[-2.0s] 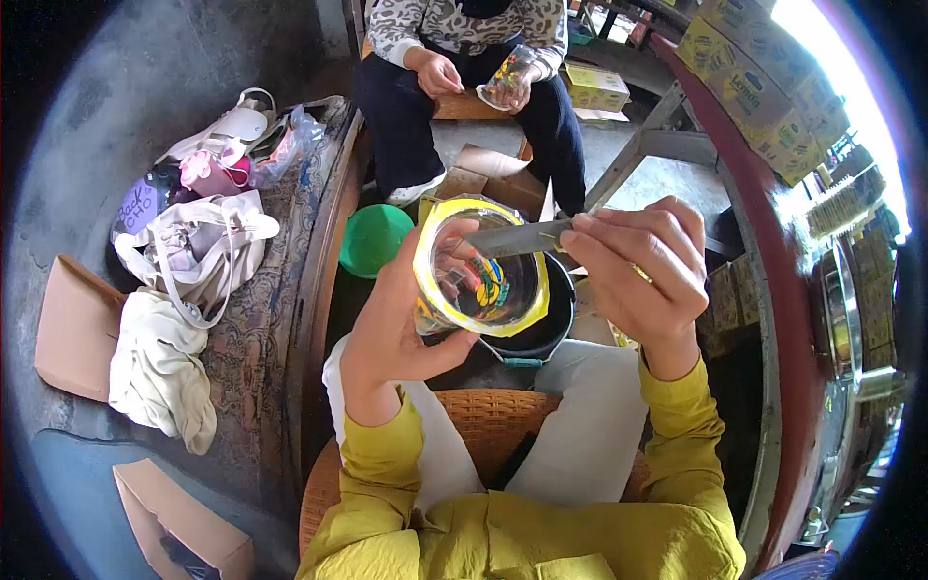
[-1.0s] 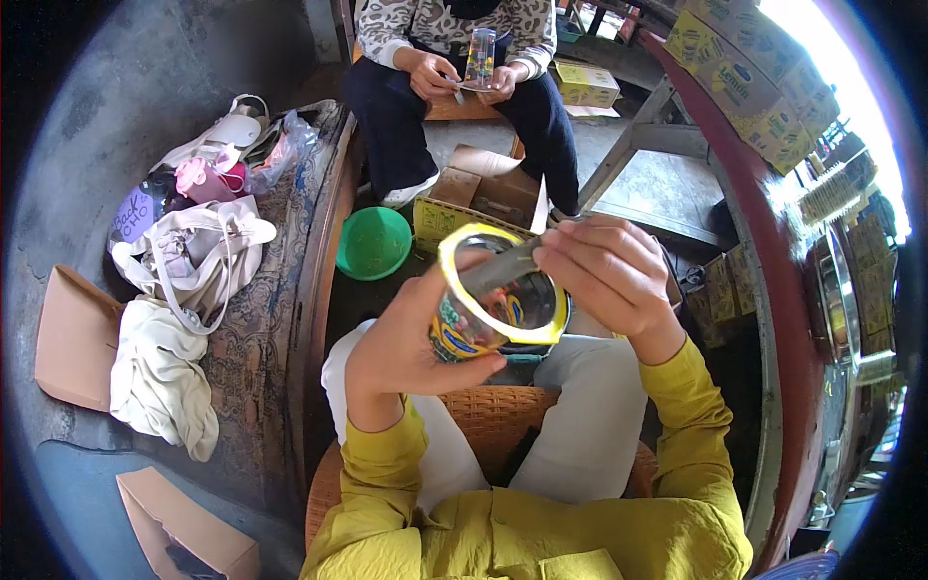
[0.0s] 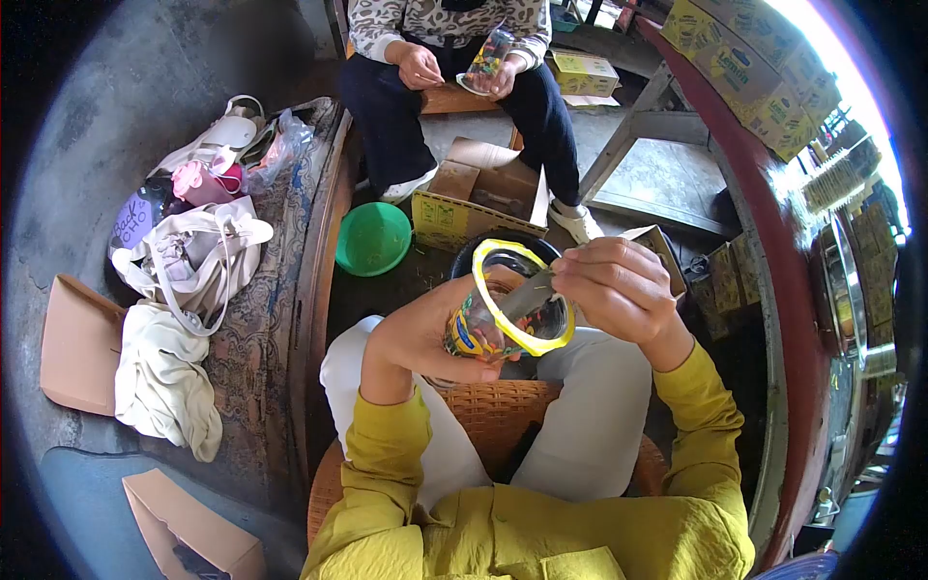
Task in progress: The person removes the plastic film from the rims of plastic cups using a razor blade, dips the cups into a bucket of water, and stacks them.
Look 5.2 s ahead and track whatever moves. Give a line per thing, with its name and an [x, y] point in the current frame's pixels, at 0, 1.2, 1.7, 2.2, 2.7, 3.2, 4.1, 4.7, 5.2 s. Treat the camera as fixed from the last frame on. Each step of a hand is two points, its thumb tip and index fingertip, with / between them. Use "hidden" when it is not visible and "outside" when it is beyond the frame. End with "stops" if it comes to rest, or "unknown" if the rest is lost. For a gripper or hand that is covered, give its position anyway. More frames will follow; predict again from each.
clear plastic cup with yellow rim: [505, 307] [525, 312] [527, 309] [540, 270] [546, 279] [547, 293] [542, 287] [531, 255] [540, 250]
grey metal blade: [525, 297] [545, 296] [548, 291] [555, 255] [564, 262] [565, 257] [566, 268] [667, 249] [635, 291]
cardboard box of yellow film scraps: [645, 261] [645, 261] [645, 261] [645, 261] [645, 261] [645, 261] [645, 261] [634, 273] [632, 278]
left hand: [490, 386]/[528, 298] [512, 389]/[553, 310] [509, 378]/[560, 315] [555, 316]/[542, 242] [553, 328]/[554, 254] [552, 349]/[560, 272] [547, 339]/[555, 270] [541, 292]/[539, 243] [554, 284]/[541, 237]
right hand: [571, 297]/[563, 271] [587, 277]/[578, 254] [583, 272]/[584, 245] [605, 247]/[603, 214] [605, 256]/[602, 223] [597, 277]/[593, 241] [597, 262]/[589, 247] [665, 260]/[664, 239] [634, 302]/[640, 289]

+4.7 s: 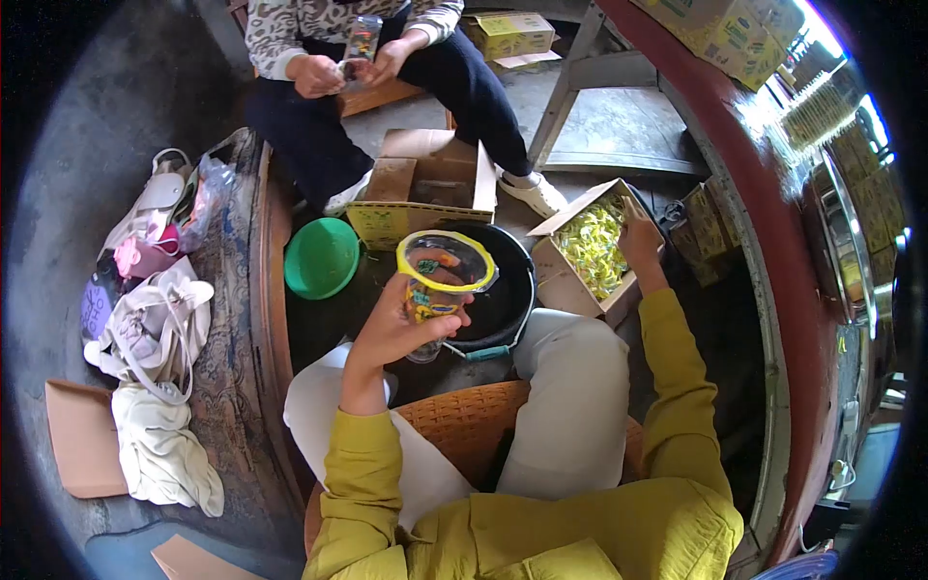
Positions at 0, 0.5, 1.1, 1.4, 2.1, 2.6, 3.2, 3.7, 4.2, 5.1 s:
clear plastic cup with yellow rim: [439, 278] [455, 265] [460, 270] [436, 255] [365, 252] [348, 268] [376, 262] [380, 263] [373, 266] [396, 281]
grey metal blade: [629, 212] [605, 258] [603, 266] [583, 225] [488, 199] [456, 281] [463, 241] [452, 264] [447, 259] [459, 234]
left hand: [456, 322]/[450, 259] [475, 305]/[459, 246] [477, 309]/[465, 257] [464, 295]/[437, 233] [382, 302]/[324, 221] [406, 307]/[316, 236] [420, 306]/[333, 236] [427, 303]/[337, 233] [430, 301]/[328, 239] [440, 324]/[362, 242]
right hand: [629, 225]/[624, 200] [605, 271]/[612, 254] [609, 270]/[615, 243] [591, 239]/[589, 222] [476, 247]/[492, 218] [446, 297]/[454, 284] [451, 277]/[467, 256] [440, 281]/[450, 264] [435, 275]/[445, 265] [456, 265]/[463, 255]

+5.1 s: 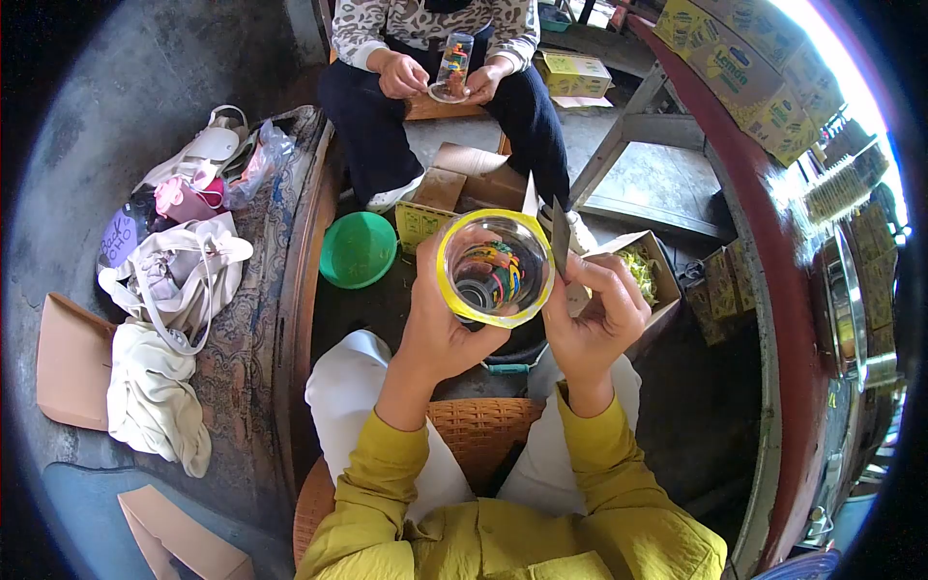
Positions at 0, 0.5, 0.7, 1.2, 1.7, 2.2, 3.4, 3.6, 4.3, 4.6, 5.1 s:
clear plastic cup with yellow rim: [493, 268] [496, 267] [484, 261] [497, 271] [479, 264] [499, 277] [491, 272] [498, 280] [488, 280] [470, 271] [490, 285]
grey metal blade: [560, 239] [563, 236] [552, 246] [555, 240] [545, 247] [558, 243] [556, 248] [559, 243] [546, 245] [532, 258] [518, 259]
left hand: [520, 314]/[472, 227] [517, 311]/[468, 225] [507, 305]/[456, 219] [511, 317]/[473, 225] [500, 310]/[461, 220] [513, 323]/[479, 227] [515, 327]/[493, 226] [513, 333]/[504, 240] [521, 330]/[497, 242] [511, 317]/[477, 229] [514, 328]/[496, 245]
right hand: [549, 264]/[563, 256] [552, 263]/[565, 255] [547, 266]/[558, 260] [552, 266]/[563, 253] [546, 269]/[555, 259] [549, 268]/[561, 256] [543, 271]/[558, 266] [550, 269]/[563, 258] [546, 268]/[554, 256] [547, 270]/[550, 265] [549, 270]/[543, 268]

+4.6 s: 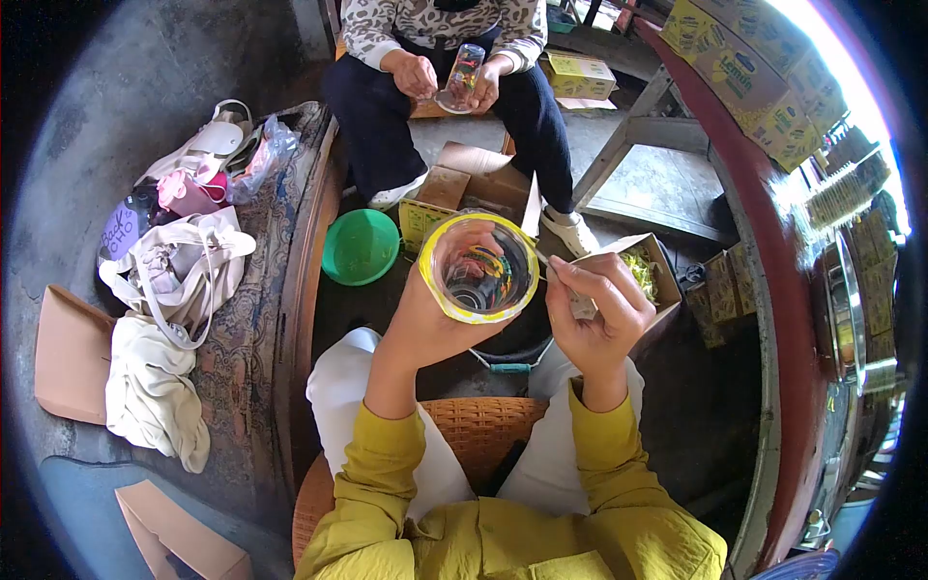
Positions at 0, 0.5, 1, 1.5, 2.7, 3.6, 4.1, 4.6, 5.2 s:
clear plastic cup with yellow rim: [478, 268] [498, 283] [487, 276] [484, 273] [513, 285] [506, 270] [498, 270] [508, 285] [499, 282]
grey metal blade: [541, 257] [527, 257] [560, 253] [552, 261] [568, 251] [569, 244] [566, 247] [567, 245] [559, 239]
left hand: [519, 315]/[486, 227] [521, 327]/[505, 243] [520, 325]/[498, 237] [520, 324]/[493, 230] [529, 340]/[510, 242] [527, 326]/[500, 228] [519, 327]/[495, 229] [524, 340]/[516, 243] [534, 346]/[489, 238]

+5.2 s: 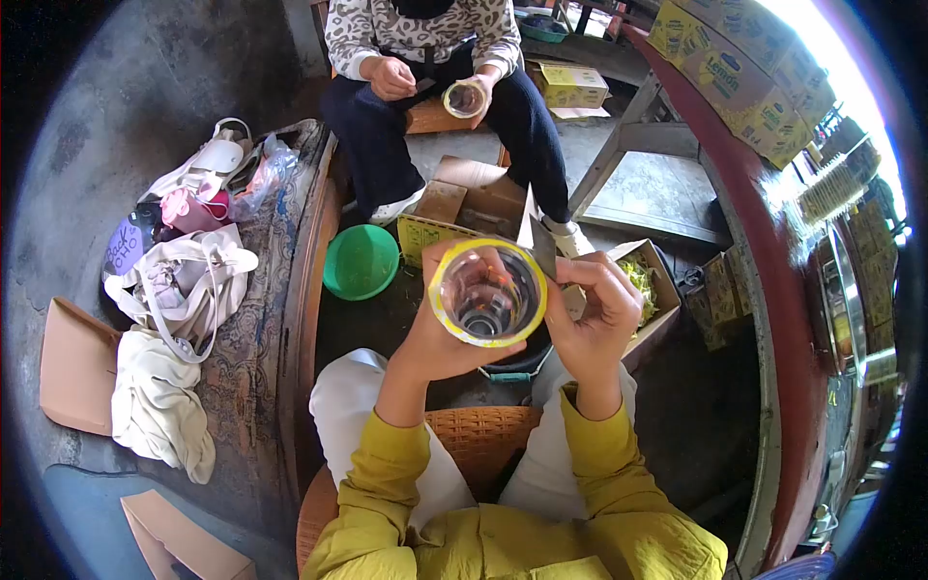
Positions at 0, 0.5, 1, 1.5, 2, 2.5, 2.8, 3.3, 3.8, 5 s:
clear plastic cup with yellow rim: [487, 293] [485, 273] [510, 291] [502, 300] [500, 292] [485, 263] [500, 272] [485, 273] [487, 272] [485, 288]
grey metal blade: [544, 249] [547, 258] [563, 253] [546, 255] [550, 250] [547, 259] [556, 248] [534, 264] [547, 264] [527, 277]
left hand: [523, 353]/[476, 251] [515, 328]/[475, 240] [523, 342]/[511, 258] [509, 348]/[515, 269] [523, 348]/[494, 258] [508, 313]/[479, 228] [515, 322]/[495, 237] [498, 321]/[477, 232] [516, 324]/[486, 237] [511, 339]/[491, 251]

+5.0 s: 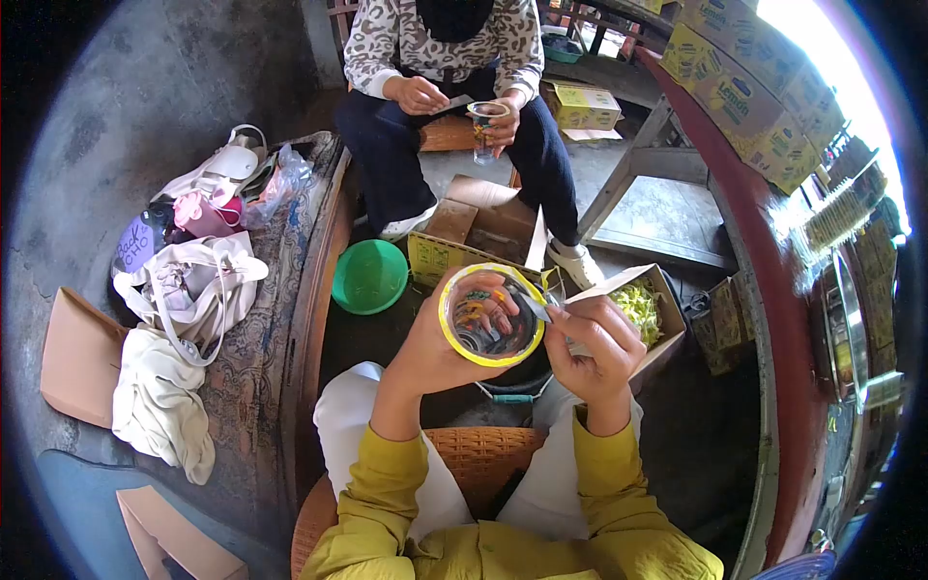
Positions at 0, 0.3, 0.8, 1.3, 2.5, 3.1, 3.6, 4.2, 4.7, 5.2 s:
clear plastic cup with yellow rim: [492, 315] [514, 331] [502, 312] [510, 317] [500, 296] [515, 305] [503, 299] [499, 298] [510, 317] [506, 331]
grey metal blade: [534, 306] [564, 299] [549, 295] [533, 296] [563, 296] [571, 276] [561, 283] [553, 283] [561, 282] [554, 289]
left hand: [515, 365]/[500, 280] [536, 385]/[527, 301] [524, 368]/[505, 278] [517, 359]/[515, 278] [527, 349]/[490, 254] [530, 354]/[508, 265] [522, 350]/[498, 259] [516, 345]/[499, 261] [529, 359]/[515, 275] [522, 381]/[521, 295]
right hand: [553, 317]/[556, 313] [561, 316]/[573, 312] [561, 310]/[568, 308] [556, 303]/[558, 304] [554, 311]/[565, 310] [563, 300]/[575, 293] [557, 302]/[567, 299] [558, 301]/[563, 294] [557, 304]/[566, 299] [550, 310]/[561, 302]

